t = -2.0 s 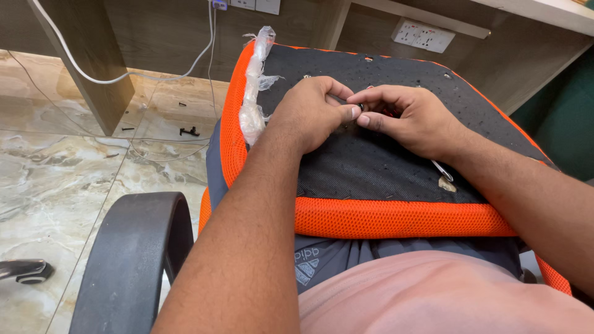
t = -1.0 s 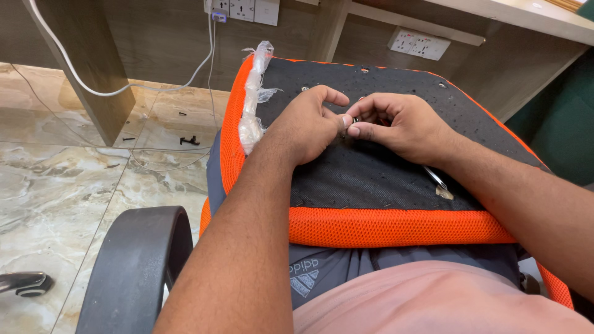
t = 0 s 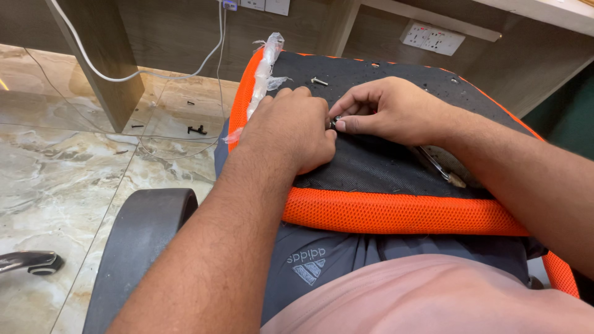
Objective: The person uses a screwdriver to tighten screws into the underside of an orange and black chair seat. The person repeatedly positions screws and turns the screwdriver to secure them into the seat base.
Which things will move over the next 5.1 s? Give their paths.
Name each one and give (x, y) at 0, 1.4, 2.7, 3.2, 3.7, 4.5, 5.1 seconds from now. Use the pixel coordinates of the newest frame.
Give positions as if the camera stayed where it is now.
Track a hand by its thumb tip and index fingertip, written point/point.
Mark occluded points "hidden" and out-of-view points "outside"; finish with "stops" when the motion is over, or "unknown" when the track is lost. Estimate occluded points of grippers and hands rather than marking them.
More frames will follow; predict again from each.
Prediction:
red and black screwdriver: (425, 154) (425, 154) (399, 97) (423, 40) (402, 50) (348, 32) (364, 34)
left hand: (329, 135)/(316, 126) (321, 127)/(307, 118) (335, 112)/(313, 113) (327, 128)/(329, 119) (334, 123)/(328, 118) (326, 128)/(321, 114) (325, 122)/(313, 102)
right hand: (343, 126)/(334, 117) (336, 116)/(330, 112) (386, 78)/(376, 76) (417, 47)/(434, 11) (384, 82)/(380, 70) (336, 71)/(332, 64) (342, 78)/(339, 72)

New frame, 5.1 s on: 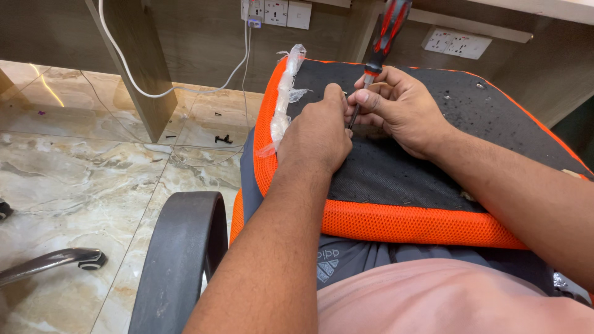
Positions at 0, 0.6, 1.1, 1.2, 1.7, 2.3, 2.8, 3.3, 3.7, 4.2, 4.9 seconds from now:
red and black screwdriver: (376, 58) (373, 58) (365, 59) (362, 58) (357, 55) (375, 54) (368, 57) (369, 56) (372, 60) (371, 62) (362, 60)
left hand: (346, 133)/(335, 114) (344, 132)/(331, 106) (341, 136)/(332, 134) (341, 138)/(333, 132) (340, 136)/(332, 130) (342, 131)/(333, 125) (342, 138)/(332, 127) (342, 138)/(334, 122) (344, 138)/(332, 126) stops
right hand: (362, 91)/(359, 86) (361, 95)/(343, 91) (349, 103)/(348, 101) (348, 103)/(348, 102) (351, 103)/(343, 101) (350, 100)/(348, 96) (350, 104)/(346, 104) (352, 104)/(347, 104) (353, 101)/(354, 103) (352, 99)/(351, 102) (353, 104)/(343, 107)

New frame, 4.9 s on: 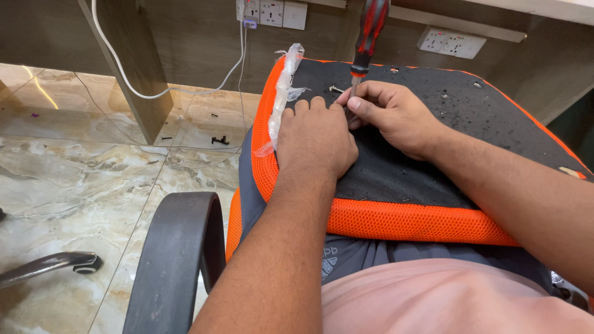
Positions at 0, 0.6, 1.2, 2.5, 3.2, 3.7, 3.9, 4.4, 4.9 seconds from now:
red and black screwdriver: (362, 58) (379, 62) (413, 51) (466, 69) (463, 64) (468, 62) (422, 74) (406, 106) (384, 90)
orange and black chair seat: (394, 155) (394, 155) (394, 155) (377, 152) (381, 157) stops
left hand: (340, 137)/(331, 126) (341, 137)/(330, 125) (343, 138)/(332, 127) (387, 124)/(389, 113) (389, 124)/(392, 116) (381, 123)/(370, 114) (380, 126)/(369, 113) (396, 103)/(390, 97) (401, 107)/(400, 100)
right hand: (352, 102)/(342, 104) (353, 101)/(346, 104) (387, 79)/(380, 81) (442, 76)/(435, 81) (433, 82)/(425, 87) (449, 84)/(441, 77) (428, 93)/(423, 89) (418, 119)/(417, 104) (400, 119)/(396, 109)

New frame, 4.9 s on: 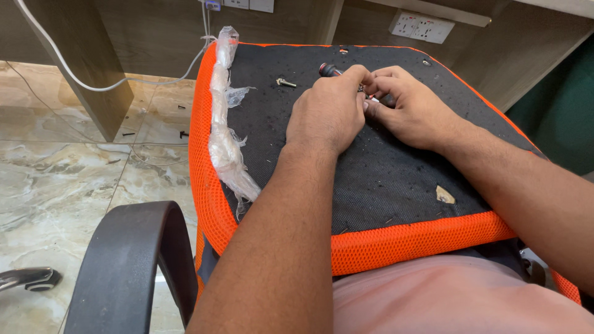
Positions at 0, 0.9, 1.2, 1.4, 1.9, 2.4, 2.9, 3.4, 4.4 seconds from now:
dark metal screw: (362, 88) (364, 91) (357, 83) (339, 81) (324, 72) (330, 68) (327, 67) (322, 66) (339, 81)
left hand: (363, 96)/(363, 88) (244, 101)/(204, 62) (233, 102)/(199, 60) (241, 89)/(220, 61) (305, 84)/(278, 62) (307, 85)/(296, 69) (317, 84)/(301, 76) (305, 84)/(297, 78) (308, 86)/(294, 80)
right hand: (365, 108)/(361, 97) (368, 99)/(358, 102) (361, 92)/(356, 99) (342, 86)/(340, 88) (328, 77)/(327, 79) (333, 74)/(329, 80) (332, 74)/(328, 78) (325, 72)/(322, 77) (343, 89)/(336, 94)

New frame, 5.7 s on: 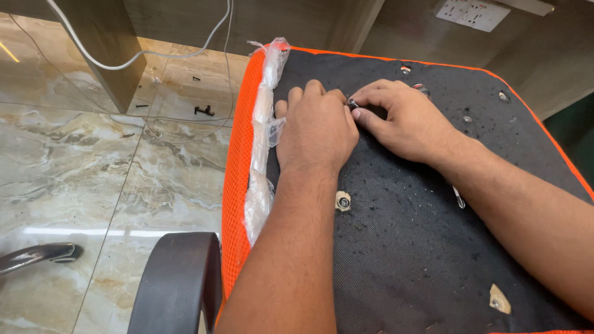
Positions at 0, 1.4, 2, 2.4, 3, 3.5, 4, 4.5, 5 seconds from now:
red and black screwdriver: (425, 98) (425, 98) (427, 114) (427, 120) (412, 83) (432, 59) (449, 57) (432, 46) (373, 35)
dark metal screw: (352, 104) hidden hidden hidden (329, 104) (329, 104) (329, 104) hidden hidden
black screw: hidden hidden (364, 117) (391, 137) hidden hidden hidden hidden (367, 147)
left hand: (347, 112)/(338, 110) (337, 114)/(326, 111) (357, 123)/(357, 107) (390, 117)/(380, 119) (412, 120)/(400, 133) (405, 118)/(398, 120) (408, 128)/(396, 126) (373, 117)/(358, 112) (336, 113)/(324, 106)
right hand: (355, 116)/(351, 106) (347, 127)/(344, 113) (395, 111)/(401, 69) (418, 79)/(432, 48) (419, 64)/(408, 53) (435, 51)/(417, 46) (455, 47)/(441, 38) (403, 79)/(396, 68) (348, 77)/(344, 67)

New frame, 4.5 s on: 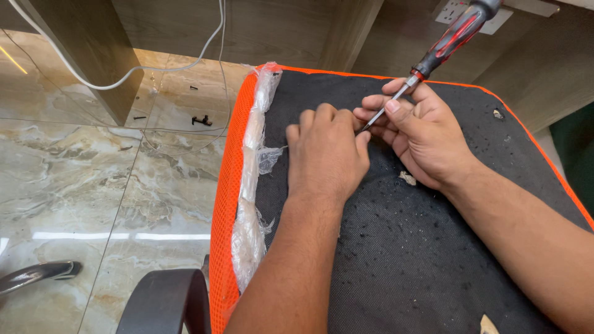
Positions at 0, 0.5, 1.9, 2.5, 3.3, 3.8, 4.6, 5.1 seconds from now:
red and black screwdriver: (422, 71) (363, 58) (357, 60) (349, 62) stops
left hand: (365, 138)/(351, 132) (328, 133)/(316, 125) (332, 127)/(318, 124) (335, 118)/(326, 115) (340, 108)/(323, 109) (340, 115)/(323, 111) (340, 113)/(330, 110) (338, 115)/(330, 112)
right hand: (395, 101)/(388, 89) (340, 98)/(335, 88) (345, 95)/(336, 93) (339, 96)/(329, 97) (341, 98)/(325, 90) (342, 96)/(327, 92) stops

